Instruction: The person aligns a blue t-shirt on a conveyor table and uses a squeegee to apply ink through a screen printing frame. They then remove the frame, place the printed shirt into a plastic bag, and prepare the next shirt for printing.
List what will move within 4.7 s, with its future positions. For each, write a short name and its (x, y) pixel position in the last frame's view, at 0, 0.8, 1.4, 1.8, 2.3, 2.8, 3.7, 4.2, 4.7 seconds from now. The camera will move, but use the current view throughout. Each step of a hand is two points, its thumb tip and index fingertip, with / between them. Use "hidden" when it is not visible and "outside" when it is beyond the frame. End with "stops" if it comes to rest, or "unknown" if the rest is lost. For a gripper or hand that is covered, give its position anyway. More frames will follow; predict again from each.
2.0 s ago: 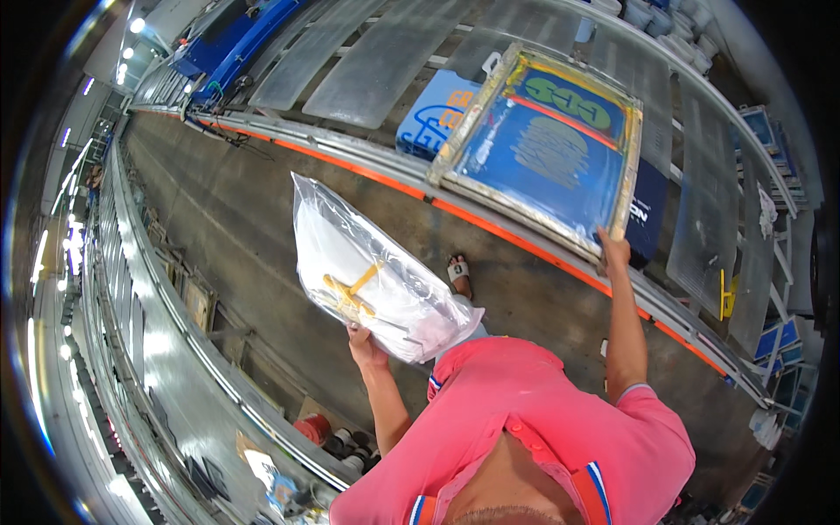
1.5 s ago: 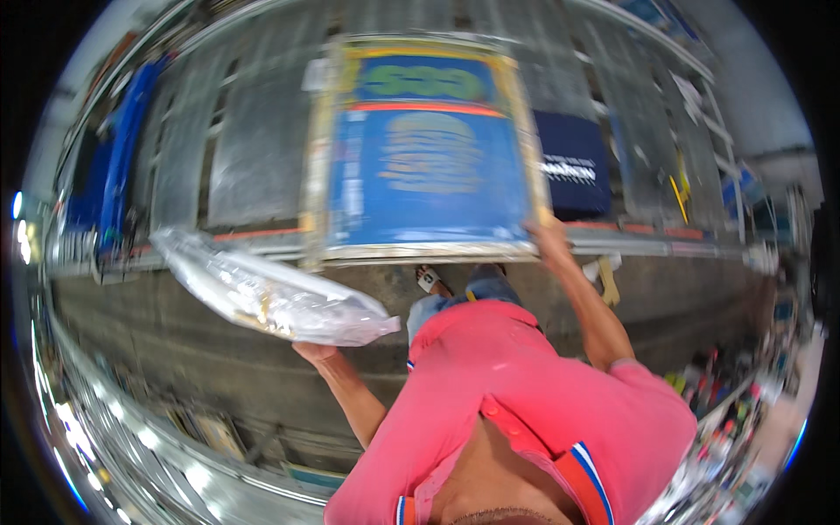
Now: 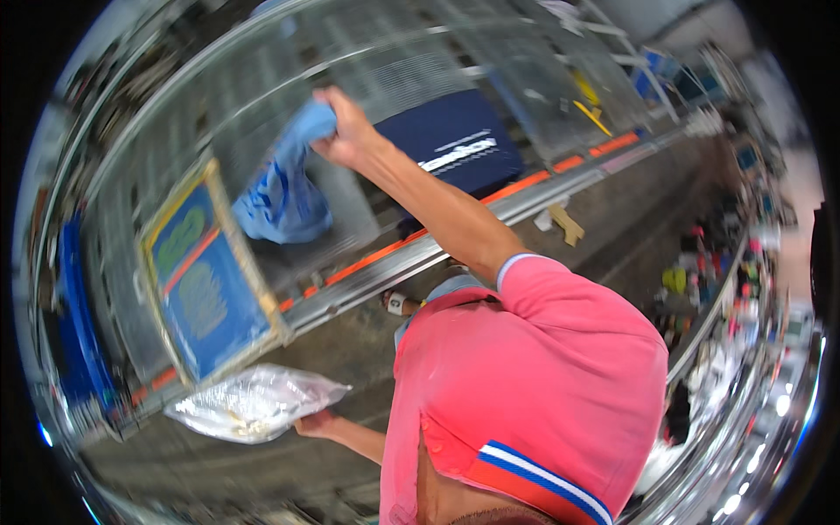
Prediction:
clear plastic bag: (252, 403) (379, 232) (426, 171) (432, 167) (445, 167) (452, 157) (449, 119) (453, 118) (483, 124)
light blue printed cloth: (286, 184) (653, 90) (607, 68) stops
white fabric bundle with yellow tie: (249, 407) (380, 224) (432, 166) (437, 160) (447, 159) (455, 147) (462, 108) (461, 110) (493, 131)
white sheet with black print: hidden hidden (436, 138) (446, 134) (463, 139) (478, 141) hidden hidden (476, 132)
left hand: (291, 412)/(281, 396) (380, 271)/(352, 264) (403, 203)/(389, 208) (435, 224)/(428, 226) (441, 232)/(437, 225) (461, 219)/(463, 222) (443, 108)/(447, 123) (506, 140)/(499, 144) (462, 128)/(446, 126)
right hand: (320, 94)/(329, 104) (652, 61)/(654, 55) (555, 124)/(561, 118) (491, 174)/(494, 174) (512, 180)/(511, 182) (483, 217)/(479, 204) (516, 177)/(517, 172) (495, 165)/(489, 151) (514, 150)/(501, 153)

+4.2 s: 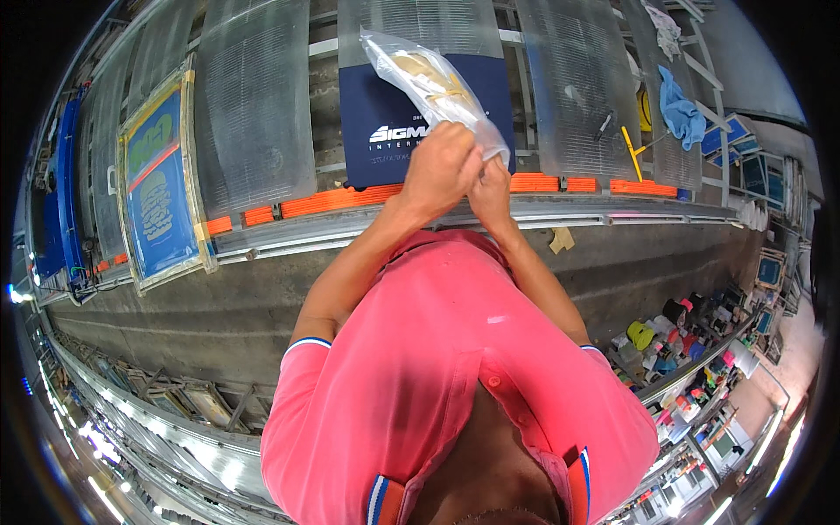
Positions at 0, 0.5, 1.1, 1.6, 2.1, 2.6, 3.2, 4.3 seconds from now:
clear plastic bag: (436, 94) (483, 109) (433, 130) (393, 106) (413, 167) (419, 183) (410, 151) (453, 146)
white fabric bundle with yellow tie: (440, 92) (493, 119) (534, 199) (627, 185) (680, 166) (640, 155) (645, 167) (640, 175)
white sheet with black print: hidden (469, 116) (423, 120) (369, 96) (415, 160) (421, 179) (403, 143) (448, 145)
left hand: (479, 151)/(468, 152) (444, 109)/(429, 99) (341, 116)/(351, 111) (355, 112)/(378, 90) (346, 185)/(366, 167) (367, 206)/(376, 194) (384, 190)/(381, 181) (429, 180)/(436, 169)
right hand: (471, 164)/(473, 145) (510, 152)/(497, 146) (568, 210)/(554, 181) (653, 235)/(650, 209) (672, 204)/(674, 185) (611, 191)/(619, 163) (594, 194)/(605, 182) (496, 168)/(492, 164)

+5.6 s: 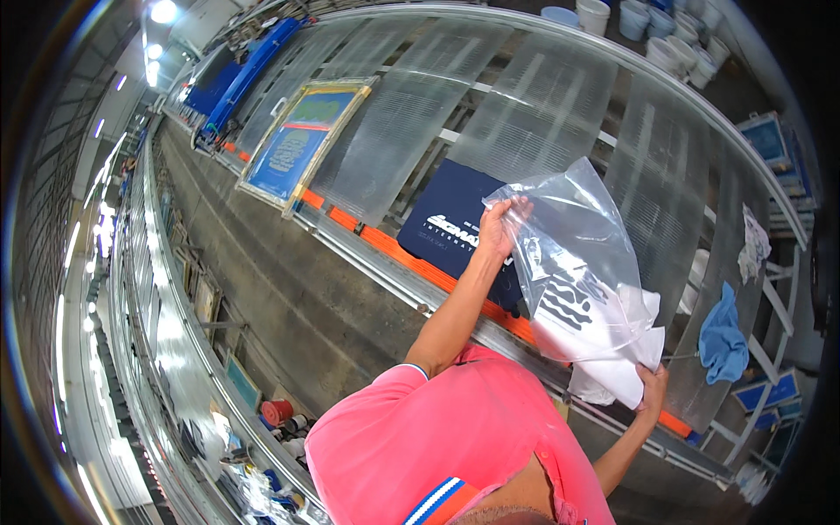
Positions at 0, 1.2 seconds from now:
clear plastic bag: (575, 260) (547, 198)
white sheet with black print: (604, 331) (709, 326)
left hand: (506, 202)/(507, 201) (547, 216)/(551, 210)
right hand: (641, 368)/(644, 357) (660, 384)/(660, 374)

